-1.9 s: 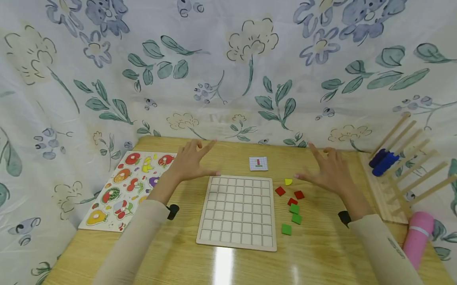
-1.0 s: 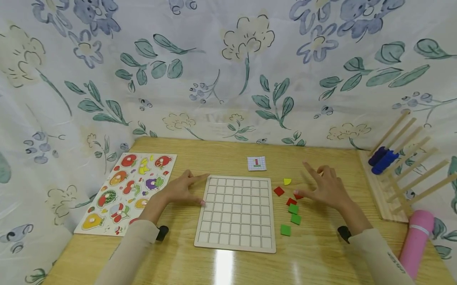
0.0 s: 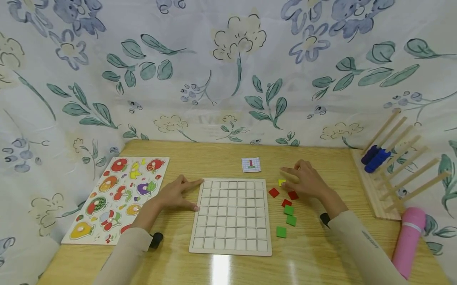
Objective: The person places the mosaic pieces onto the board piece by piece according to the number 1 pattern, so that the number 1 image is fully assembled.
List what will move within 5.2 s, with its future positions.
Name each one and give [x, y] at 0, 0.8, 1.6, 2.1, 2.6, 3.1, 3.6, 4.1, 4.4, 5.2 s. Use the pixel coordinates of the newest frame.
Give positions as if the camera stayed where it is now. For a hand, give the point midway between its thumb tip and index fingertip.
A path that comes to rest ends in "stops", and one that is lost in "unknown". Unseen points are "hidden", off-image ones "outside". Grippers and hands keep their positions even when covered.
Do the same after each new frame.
yellow mosaic tile: [281, 182] [282, 181] [286, 180] [285, 183] [270, 182] [250, 184] [241, 187] [233, 188] [229, 189] [224, 191]
right hand: [277, 178] [279, 183] [281, 181] [284, 185] [268, 185] [248, 186] [238, 189] [230, 192] [226, 192] [221, 193]

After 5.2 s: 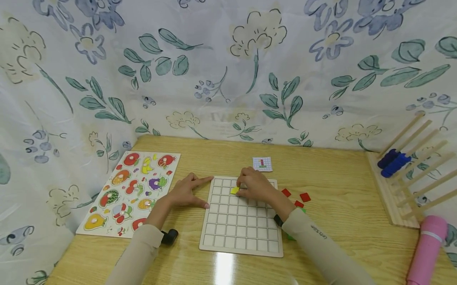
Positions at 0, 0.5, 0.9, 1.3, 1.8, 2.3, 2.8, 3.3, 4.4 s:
right hand: [232, 192] [231, 188] [241, 180] [253, 181] [267, 182] [285, 185] [298, 188] [304, 191] [302, 197]

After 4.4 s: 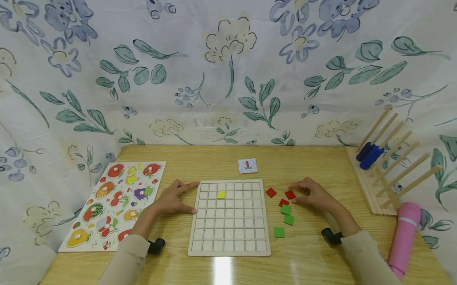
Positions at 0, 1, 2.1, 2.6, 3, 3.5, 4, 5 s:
red square mosaic tile: [290, 195] [292, 194] [282, 192] [275, 191] [268, 191] [260, 192] [250, 192] [233, 192]
right hand: [286, 194] [288, 195] [279, 194] [272, 194] [265, 193] [257, 194] [247, 194] [229, 194]

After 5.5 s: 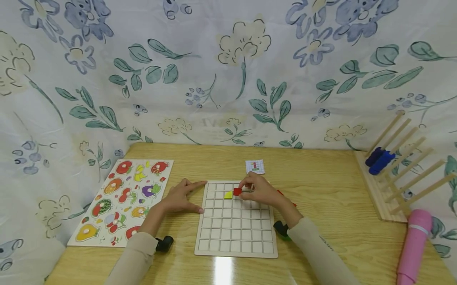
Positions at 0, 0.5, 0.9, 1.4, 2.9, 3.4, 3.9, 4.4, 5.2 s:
right hand: [234, 193] [235, 196] [234, 196] [234, 192] [273, 195] [275, 197] [277, 198] [278, 198] [270, 197]

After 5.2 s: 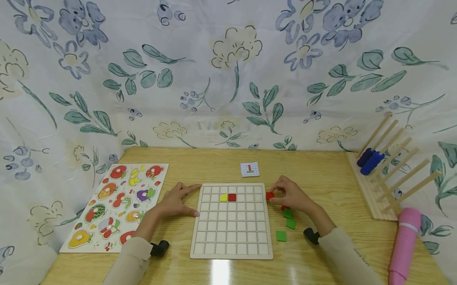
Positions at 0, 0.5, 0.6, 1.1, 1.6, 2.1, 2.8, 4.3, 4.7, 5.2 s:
red square mosaic tile: [270, 196] [263, 196] [261, 196] [255, 197] [247, 199] [241, 202] [232, 202] [231, 207] stops
right hand: [265, 198] [258, 199] [256, 199] [250, 200] [242, 202] [236, 204] [227, 204] [226, 209] [225, 206] [233, 202]

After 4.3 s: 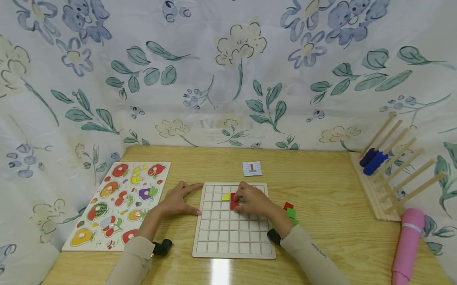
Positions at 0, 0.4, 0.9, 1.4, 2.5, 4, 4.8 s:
right hand: [229, 207] [228, 204] [236, 201] [248, 198] [286, 200] [290, 206] [282, 202]

